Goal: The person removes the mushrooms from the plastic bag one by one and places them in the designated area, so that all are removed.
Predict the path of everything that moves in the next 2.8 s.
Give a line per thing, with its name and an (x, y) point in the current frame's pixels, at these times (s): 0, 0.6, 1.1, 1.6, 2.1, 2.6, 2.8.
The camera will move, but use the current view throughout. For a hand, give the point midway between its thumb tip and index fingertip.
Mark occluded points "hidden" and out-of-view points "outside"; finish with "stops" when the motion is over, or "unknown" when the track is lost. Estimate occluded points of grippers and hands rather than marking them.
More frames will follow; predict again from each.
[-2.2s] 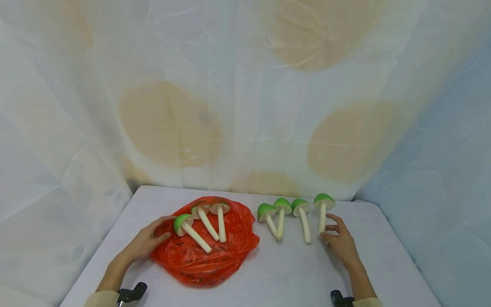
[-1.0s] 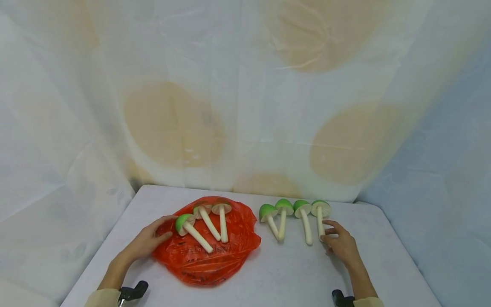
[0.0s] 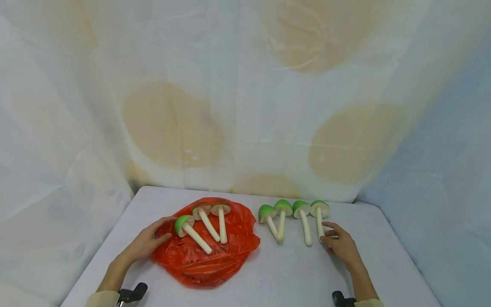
right hand: (323, 231) (323, 230) (321, 219) (291, 210) (266, 212) (246, 221) (240, 223)

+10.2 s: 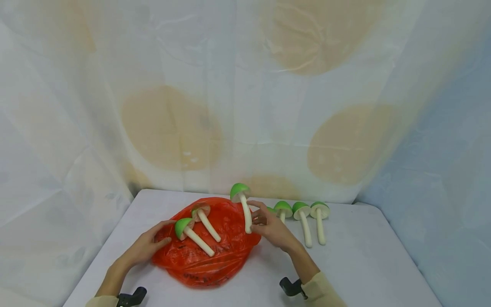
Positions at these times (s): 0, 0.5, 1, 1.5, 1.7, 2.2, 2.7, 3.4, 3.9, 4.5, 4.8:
green-capped mushroom with white stem: (245, 205) (257, 204) (270, 209) (285, 209) (290, 206) (303, 208) (320, 208) (335, 212) (344, 213) (344, 220) (345, 221)
right hand: (249, 215) (261, 215) (274, 219) (287, 218) (292, 216) (306, 218) (321, 217) (336, 220) (344, 222) (346, 228) (346, 230)

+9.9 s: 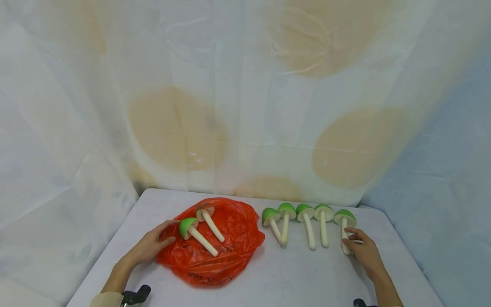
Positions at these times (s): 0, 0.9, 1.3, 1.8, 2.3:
right hand: (345, 234) (345, 231) (333, 219) (302, 211) (264, 211)

